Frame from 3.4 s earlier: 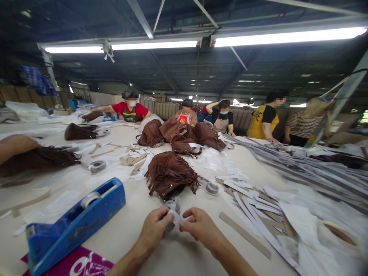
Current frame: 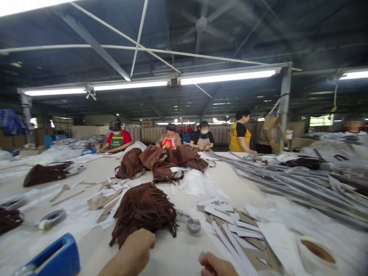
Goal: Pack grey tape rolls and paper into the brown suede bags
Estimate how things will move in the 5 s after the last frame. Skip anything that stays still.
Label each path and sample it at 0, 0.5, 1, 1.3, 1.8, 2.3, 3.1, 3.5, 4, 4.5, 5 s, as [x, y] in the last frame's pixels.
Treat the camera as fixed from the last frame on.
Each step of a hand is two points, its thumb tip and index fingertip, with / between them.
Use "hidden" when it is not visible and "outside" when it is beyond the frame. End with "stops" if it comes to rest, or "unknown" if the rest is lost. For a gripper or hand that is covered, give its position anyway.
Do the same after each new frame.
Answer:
brown fringed suede bag: [145, 211] [145, 207] [139, 217] [130, 220] [131, 221] [129, 223] [133, 221] [130, 222] [135, 216] [130, 222] [131, 223]
left hand: [140, 250]/[149, 254] [146, 231]/[154, 218] [148, 269]/[148, 241] [138, 267]/[137, 272] [126, 236]/[128, 235] [120, 231]/[121, 237] [104, 223]/[110, 244] [115, 227]/[117, 236] unknown

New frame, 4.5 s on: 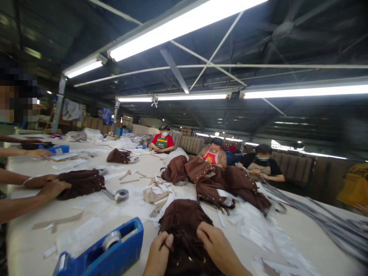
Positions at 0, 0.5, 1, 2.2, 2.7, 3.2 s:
brown fringed suede bag: [186, 234] [187, 236] [194, 240] [204, 252] [197, 254] [199, 252]
right hand: [201, 229]/[201, 240] [192, 239]/[193, 234] outside outside outside/[201, 274] outside/[187, 266]

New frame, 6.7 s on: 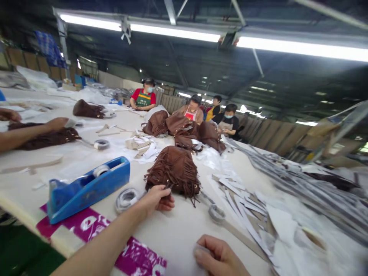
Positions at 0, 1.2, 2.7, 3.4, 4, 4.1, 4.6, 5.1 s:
white wrapping paper piece: [201, 254] [171, 204] [170, 197] [170, 197] [167, 198] [167, 198] [166, 191] [167, 198]
left hand: [176, 188]/[170, 193] [172, 191]/[169, 193] [167, 190]/[168, 184] [174, 188]/[166, 193] [171, 187]/[168, 192] [171, 186]/[168, 192] [164, 186]/[172, 186] [175, 190]/[170, 194]
right hand: [195, 252]/[201, 262] [175, 188]/[175, 192] [173, 190]/[179, 192] [171, 190]/[171, 192] [169, 195]/[168, 196] [167, 195]/[167, 196] [174, 192]/[176, 192] [173, 196]/[173, 198]

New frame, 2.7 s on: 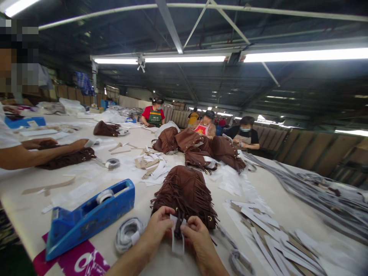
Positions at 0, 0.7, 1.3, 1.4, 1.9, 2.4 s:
white wrapping paper piece: [178, 234] [177, 234] [174, 235] [173, 234] [172, 225] [173, 235]
left hand: [173, 223]/[175, 214] [181, 222]/[172, 227] [179, 219]/[175, 226] [178, 218]/[176, 225] [170, 218]/[180, 219] [182, 225]/[177, 230]
right hand: [181, 224]/[189, 227] [179, 225]/[178, 226] [176, 230]/[175, 232] [174, 230]/[174, 232] [183, 227]/[184, 227] [181, 232]/[182, 235]

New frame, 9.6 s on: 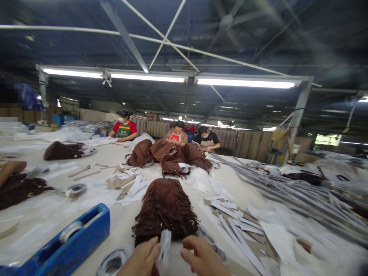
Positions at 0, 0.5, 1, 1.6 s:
left hand: [164, 241]/[163, 254] [162, 235]/[173, 210] [167, 239]/[174, 215] [149, 233]/[151, 232]

